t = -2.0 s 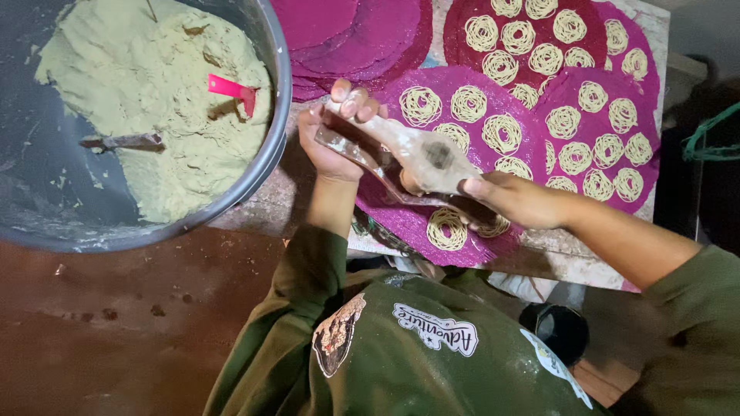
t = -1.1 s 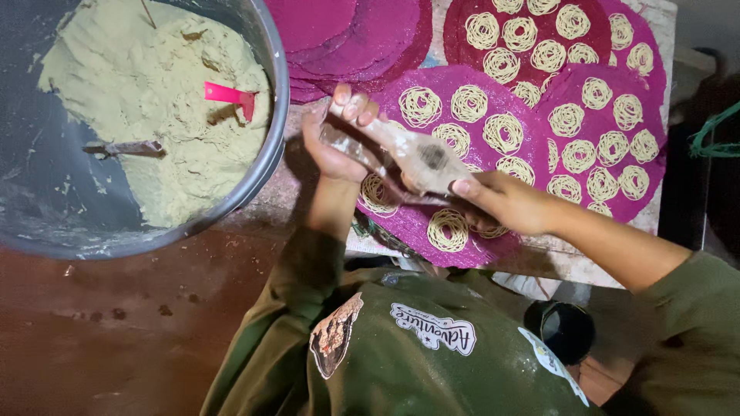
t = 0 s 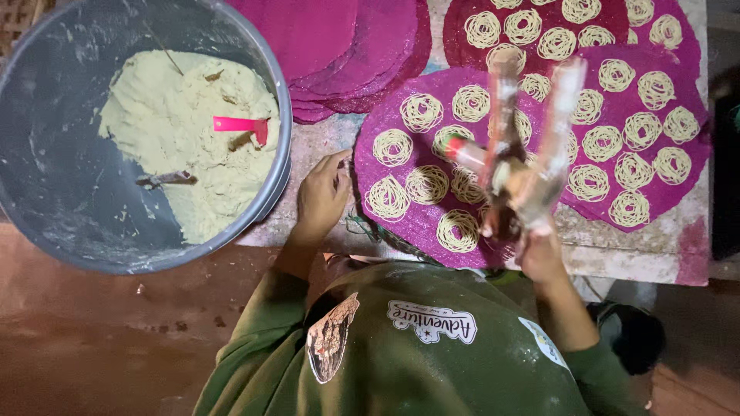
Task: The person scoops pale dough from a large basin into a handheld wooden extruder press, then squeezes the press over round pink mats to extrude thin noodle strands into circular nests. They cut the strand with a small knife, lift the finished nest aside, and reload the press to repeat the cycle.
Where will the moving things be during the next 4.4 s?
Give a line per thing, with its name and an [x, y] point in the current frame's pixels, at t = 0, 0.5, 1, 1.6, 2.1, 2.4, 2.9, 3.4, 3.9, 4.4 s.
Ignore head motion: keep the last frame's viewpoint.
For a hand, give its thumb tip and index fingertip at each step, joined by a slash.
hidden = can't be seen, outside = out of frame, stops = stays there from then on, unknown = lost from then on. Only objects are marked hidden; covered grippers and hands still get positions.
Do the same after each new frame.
wooden dough extruder press: [523, 185] [592, 224] [620, 285] [625, 270] [622, 263] [501, 210] [471, 189] [471, 183] [483, 162] [504, 147]
round pink mat: [295, 29] [295, 29] outside [498, 120] [462, 158] [479, 161] stops
left hand: [343, 174]/[346, 149] [331, 62]/[334, 44] [317, 39]/[320, 41] [453, 172]/[478, 159] [465, 252]/[474, 230] [416, 112]/[477, 104] [367, 114]/[394, 131] [366, 109]/[392, 129] [395, 106]/[428, 120] [410, 196]/[426, 168]
right hand: [544, 232]/[503, 220] [587, 269]/[567, 228] [601, 324]/[576, 280] [610, 311]/[576, 261] [612, 309]/[585, 263] [542, 239]/[508, 270] [495, 211]/[511, 241] [498, 203]/[509, 232] [508, 184]/[516, 205] [525, 173]/[518, 172]

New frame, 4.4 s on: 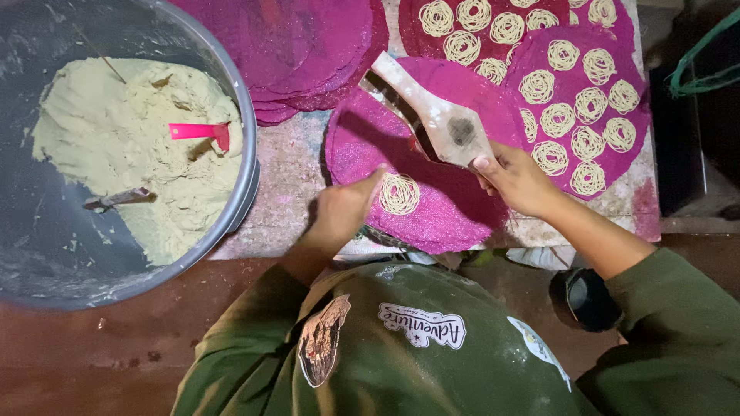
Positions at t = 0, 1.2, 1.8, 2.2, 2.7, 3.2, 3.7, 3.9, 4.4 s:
wooden dough extruder press: [453, 133] [382, 130] [389, 100] [425, 83] [389, 152] [373, 151] stops
left hand: [368, 192]/[380, 161] [265, 85]/[293, 105] [324, 94]/[361, 113] [334, 154]/[337, 129] [389, 215]/[387, 173] [374, 217]/[369, 187] [362, 230]/[366, 196] stops
right hand: [476, 157]/[470, 156] [411, 138]/[417, 147] [419, 114]/[431, 132] [465, 89]/[428, 132] [407, 183]/[408, 229] [396, 194]/[397, 235] [395, 205]/[400, 244] [391, 192]/[397, 240] [387, 191]/[392, 238]

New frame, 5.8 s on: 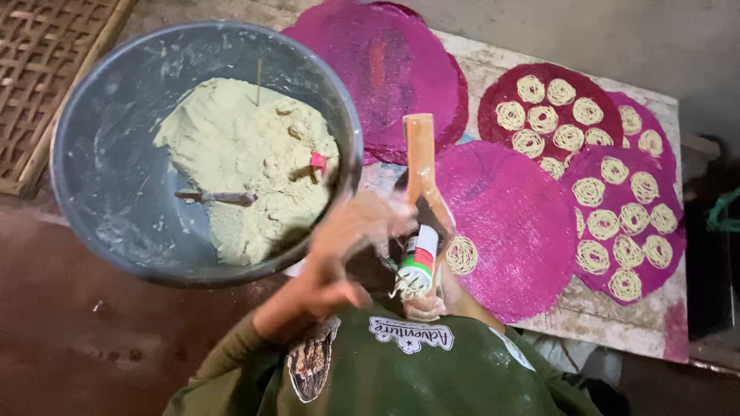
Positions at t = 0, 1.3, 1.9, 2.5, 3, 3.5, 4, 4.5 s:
wooden dough extruder press: [424, 215] [321, 121] [228, 101] [152, 133] [245, 296] [212, 210] [138, 201] [153, 200]
small knife: [216, 196] [216, 196] [216, 196] [216, 196] [216, 196] [216, 196] [246, 193] [241, 184]
left hand: [387, 304]/[399, 235] [271, 28]/[286, 23] [97, 14]/[139, 39] [228, 184]/[238, 147] [224, 252]/[250, 227] [221, 223]/[215, 194] [167, 201]/[142, 180] [184, 197]/[144, 169]
right hand: [430, 240]/[415, 292] [370, 135]/[355, 174] [246, 108]/[274, 119] [246, 183]/[274, 124] [302, 315]/[305, 303] [289, 141]/[248, 126] [277, 199]/[279, 197] [288, 186]/[290, 181]

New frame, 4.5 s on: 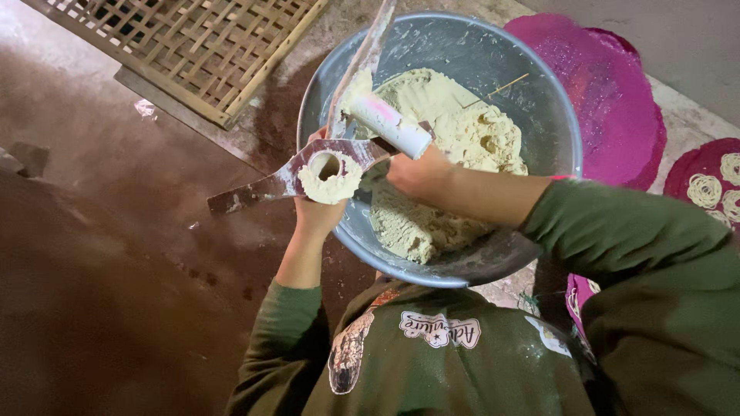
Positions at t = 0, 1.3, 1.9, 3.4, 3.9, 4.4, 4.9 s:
wooden dough extruder press: [331, 162] [375, 130] [366, 104] [357, 142] [337, 118] [314, 84] [497, 179]
small knife: [384, 165] [465, 151] [438, 131] [433, 140] [396, 135] [399, 152] [411, 182]
left hand: [355, 167]/[335, 132] [388, 152]/[377, 127] [381, 122]/[366, 78] [379, 154]/[374, 102] [356, 117]/[339, 83] [327, 95]/[272, 43] [444, 220]/[460, 204]
right hand: [419, 179]/[421, 175] [506, 167]/[497, 159] [451, 154]/[439, 133] [476, 156]/[471, 143] [427, 166]/[407, 138] [416, 173]/[402, 148] [582, 199]/[588, 76]

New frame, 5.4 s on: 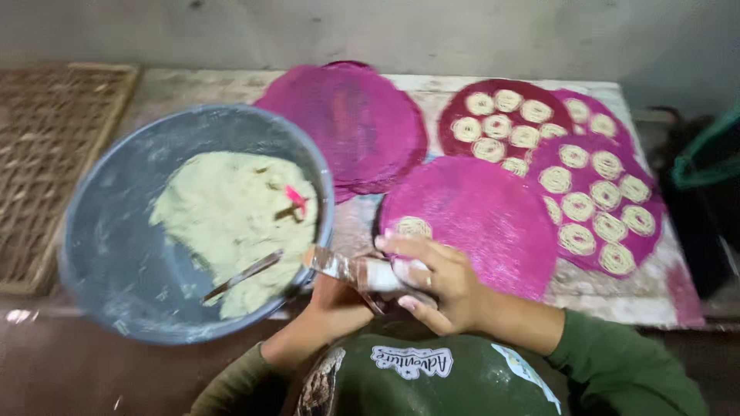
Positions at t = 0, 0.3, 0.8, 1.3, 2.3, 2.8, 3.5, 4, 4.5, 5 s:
wooden dough extruder press: [382, 281] [480, 261] [598, 279] [519, 281] [493, 260] [494, 247] [503, 237] [533, 265] [502, 267] [461, 216]
left hand: [392, 305]/[395, 265] [445, 260]/[451, 238] [390, 200]/[395, 191] [400, 293]/[375, 266] [396, 194]/[416, 198] [404, 177]/[420, 184] [414, 272]/[425, 256] [404, 265]/[412, 257] [407, 205]/[430, 184] [372, 155]/[392, 163]
right hand: [399, 305]/[393, 270] [501, 323]/[466, 276] [558, 335]/[553, 289] [534, 338]/[518, 315] [529, 280]/[529, 320] [525, 267]/[530, 302] [527, 260]/[509, 272] [563, 303]/[533, 302] [537, 291]/[507, 313] [486, 230]/[495, 263]

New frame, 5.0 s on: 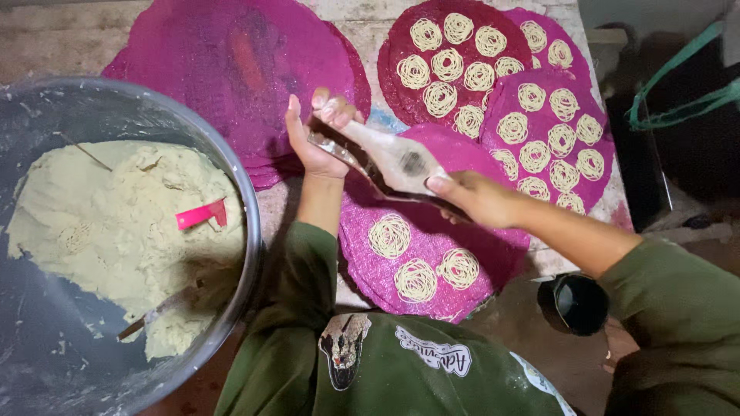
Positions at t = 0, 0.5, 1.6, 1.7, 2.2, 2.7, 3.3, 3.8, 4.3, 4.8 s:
wooden dough extruder press: [406, 168] [401, 163] [452, 166] [449, 203] [457, 212] [466, 205] [480, 178] [513, 230] [521, 217] [529, 204]
left hand: [289, 100]/[316, 109] [284, 96]/[312, 107] [362, 159]/[359, 138] [326, 141]/[375, 131] [359, 129]/[384, 154] [367, 127]/[393, 149] [422, 178]/[428, 174] [430, 135]/[464, 159] [444, 134]/[461, 161] [457, 122]/[472, 148]
right hand: [433, 181]/[445, 212] [428, 173]/[444, 206] [482, 189]/[473, 219] [490, 214]/[478, 252] [487, 227]/[493, 257] [497, 218]/[500, 242] [501, 202]/[501, 218] [543, 245]/[530, 277] [549, 237]/[539, 242] [555, 226]/[555, 238]

